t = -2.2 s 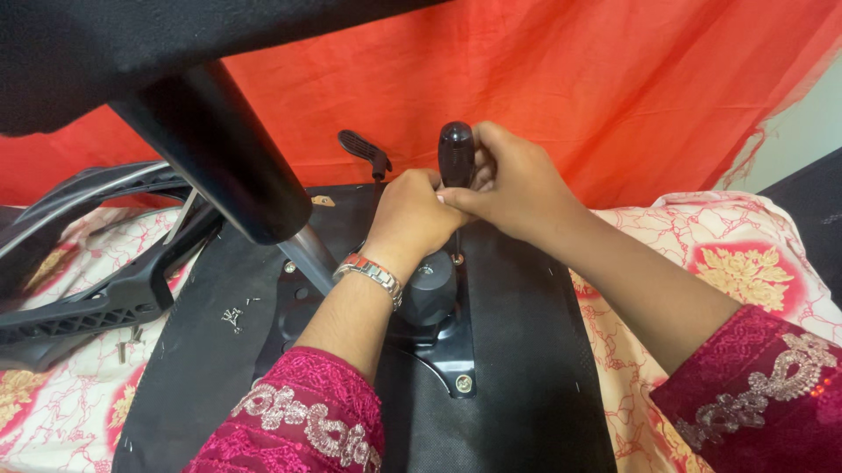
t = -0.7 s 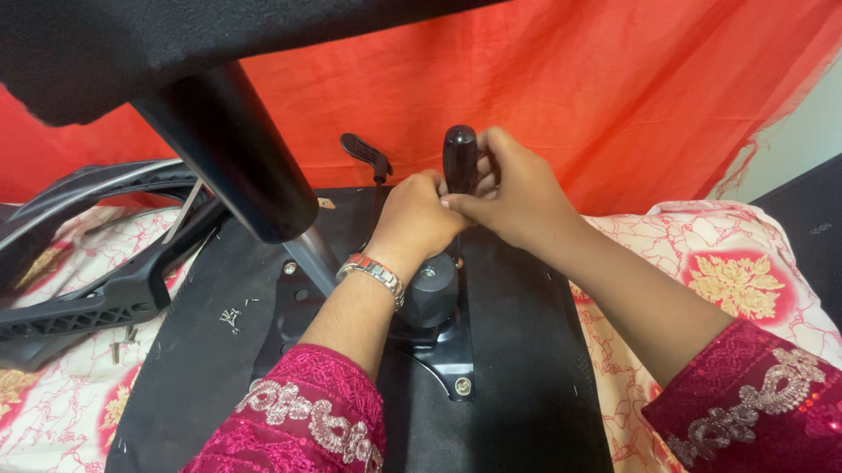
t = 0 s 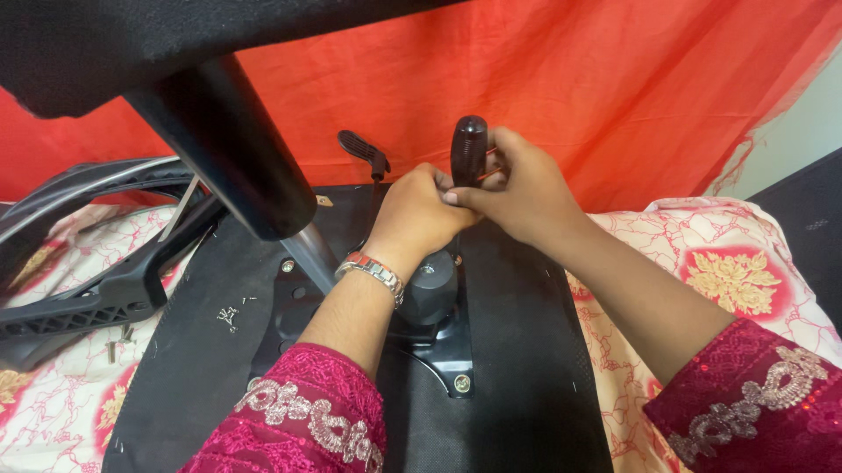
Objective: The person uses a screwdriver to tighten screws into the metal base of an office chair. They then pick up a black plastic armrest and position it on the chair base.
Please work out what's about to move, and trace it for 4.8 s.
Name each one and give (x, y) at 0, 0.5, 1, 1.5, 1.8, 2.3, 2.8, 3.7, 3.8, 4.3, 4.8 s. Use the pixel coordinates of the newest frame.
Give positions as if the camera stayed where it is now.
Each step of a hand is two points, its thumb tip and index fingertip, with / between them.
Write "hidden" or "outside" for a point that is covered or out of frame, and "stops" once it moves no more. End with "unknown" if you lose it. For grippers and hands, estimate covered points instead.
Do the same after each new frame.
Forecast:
left hand: (469, 214)/(447, 199) (475, 210)/(459, 198) (471, 214)/(447, 196) (473, 211)/(450, 190) (469, 207)/(447, 192) (464, 200)/(452, 163) (471, 208)/(446, 181) (475, 206)/(447, 186) (475, 208)/(446, 193) (473, 206)/(449, 190) (465, 202)/(447, 185)
right hand: (449, 199)/(472, 160) (455, 203)/(469, 163) (453, 204)/(482, 170) (450, 196)/(458, 148) (457, 201)/(481, 171) (448, 194)/(464, 151) (454, 192)/(452, 149) (450, 190)/(452, 152) (453, 196)/(472, 161) stops

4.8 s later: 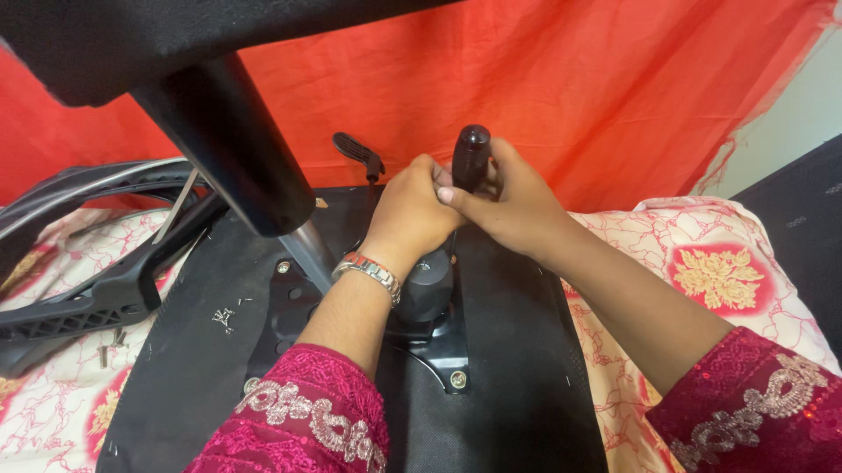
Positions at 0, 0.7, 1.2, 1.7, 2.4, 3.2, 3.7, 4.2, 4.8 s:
black-handled screwdriver: (467, 177) (482, 184) (484, 187) (499, 228) (299, 330) (227, 338) (233, 328) (266, 311) (209, 333)
left hand: (459, 204)/(441, 188) (467, 218)/(449, 197) (466, 236)/(439, 215) (281, 311)/(284, 309) (248, 405)/(241, 377) (253, 411)/(248, 387) stops
right hand: (445, 195)/(460, 163) (449, 201)/(475, 189) (458, 197)/(487, 191) (499, 194)/(505, 197) (283, 309)/(312, 290) (198, 351)/(222, 304) (204, 359)/(240, 313) (244, 348)/(283, 312) (173, 364)/(198, 309)

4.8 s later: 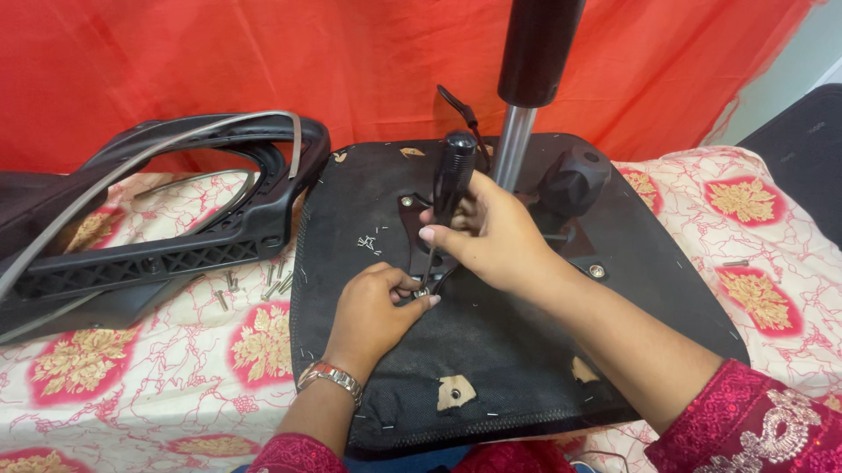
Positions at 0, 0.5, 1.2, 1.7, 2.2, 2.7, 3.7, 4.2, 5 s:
black-handled screwdriver: (445, 206) (451, 209) (517, 168) (466, 164) (436, 141) (437, 133) (426, 123) stops
left hand: (434, 303)/(416, 290) (435, 302)/(415, 291) (429, 275)/(407, 253) (419, 243)/(408, 223) (428, 242)/(410, 210) stops
right hand: (419, 232)/(425, 191) (433, 237)/(449, 201) (492, 175)/(508, 159) (448, 177)/(457, 158) (420, 145)/(434, 132) (420, 138)/(437, 123) (411, 133)/(424, 108) (406, 144)/(443, 126) (415, 135)/(433, 113)

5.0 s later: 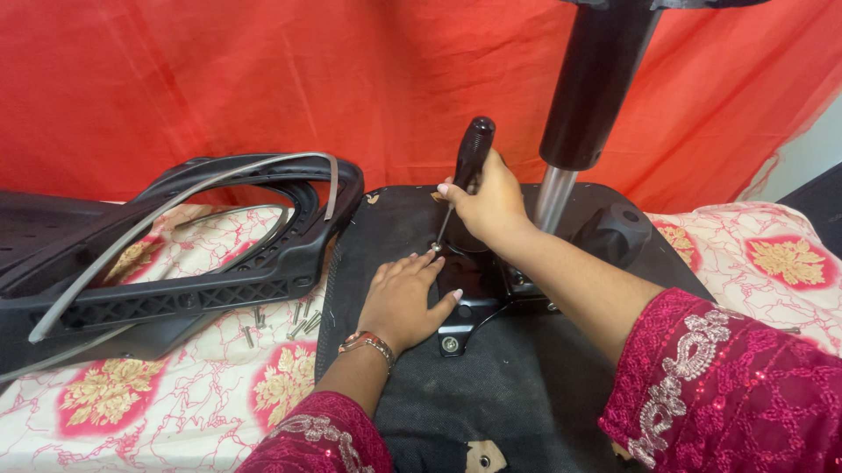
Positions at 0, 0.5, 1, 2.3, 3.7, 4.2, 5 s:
black-handled screwdriver: (463, 179) (460, 177) (450, 180) (433, 286) (422, 266) (414, 272) (383, 286)
left hand: (457, 294)/(439, 259) (457, 294)/(439, 258) (457, 294)/(438, 258) (410, 295)/(405, 291) (336, 211)/(328, 195) (335, 216)/(327, 216) (346, 212)/(349, 235)
right hand: (447, 187)/(466, 167) (447, 191)/(473, 165) (441, 189)/(455, 162) (523, 224)/(528, 226) (438, 270)/(467, 272) (447, 275)/(490, 264) (452, 281)/(472, 280)

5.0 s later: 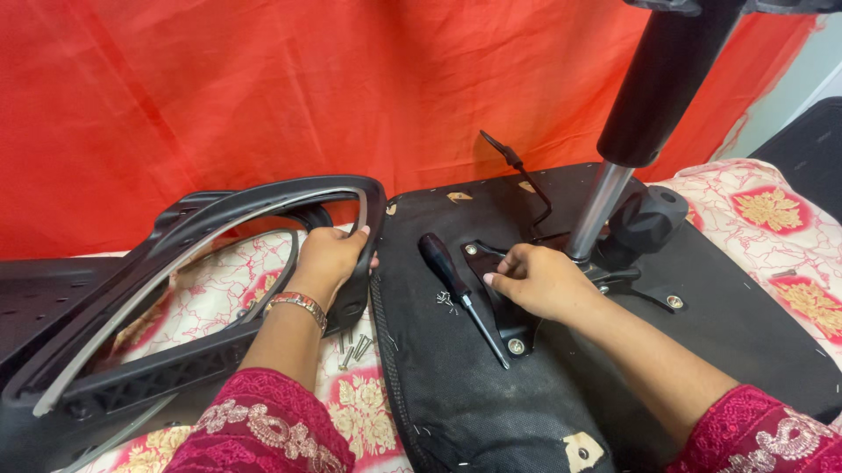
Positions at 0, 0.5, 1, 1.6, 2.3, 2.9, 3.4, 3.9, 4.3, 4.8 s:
black plastic armrest with silver trim: (210, 296) (329, 262) (337, 266) (335, 267) (342, 266) (350, 271) (351, 274) (350, 274) stops
left hand: (367, 228)/(373, 251) (442, 239)/(440, 259) (443, 266)/(444, 264) (434, 268)/(432, 268) (422, 271)/(428, 266) (430, 286)/(432, 293) (439, 286)/(431, 293) (475, 260)/(471, 277) (478, 264)/(471, 282) (378, 220)/(382, 190)
right hand: (491, 281)/(507, 276) (472, 231)/(465, 250) (478, 239)/(469, 254) (445, 255)/(441, 241) (443, 264)/(444, 256) (452, 275)/(459, 275) (452, 280)/(453, 274) (474, 256)/(496, 231) (469, 243)/(496, 227) (491, 222)/(491, 220)

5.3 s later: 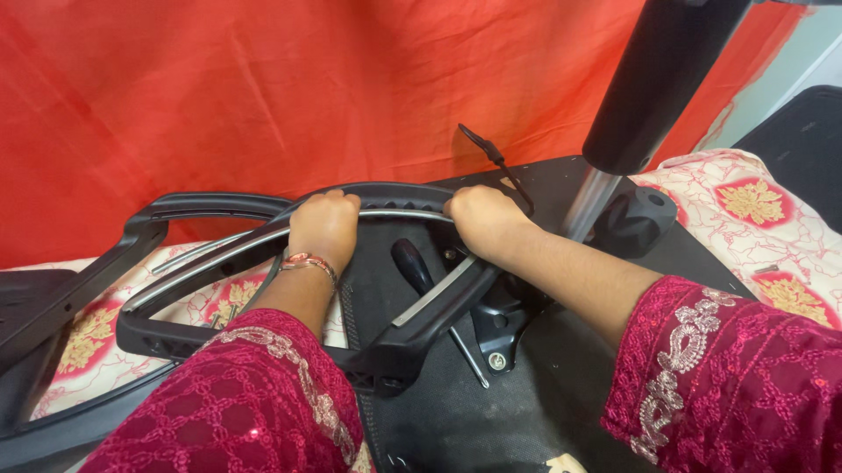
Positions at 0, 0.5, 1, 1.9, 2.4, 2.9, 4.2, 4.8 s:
left hand: (342, 213)/(349, 210) (342, 217)/(346, 212) (306, 224)/(314, 223) (270, 236)/(266, 236) (237, 261)/(238, 251) (226, 273)/(217, 259) (468, 260)/(456, 276) (472, 261)/(464, 276)
right hand: (467, 225)/(455, 221) (468, 228)/(456, 222) (470, 227)/(451, 220) (470, 225)/(453, 221) (468, 222)/(449, 219) (462, 228)/(460, 220) (462, 259)/(480, 229) (459, 240)/(458, 217)

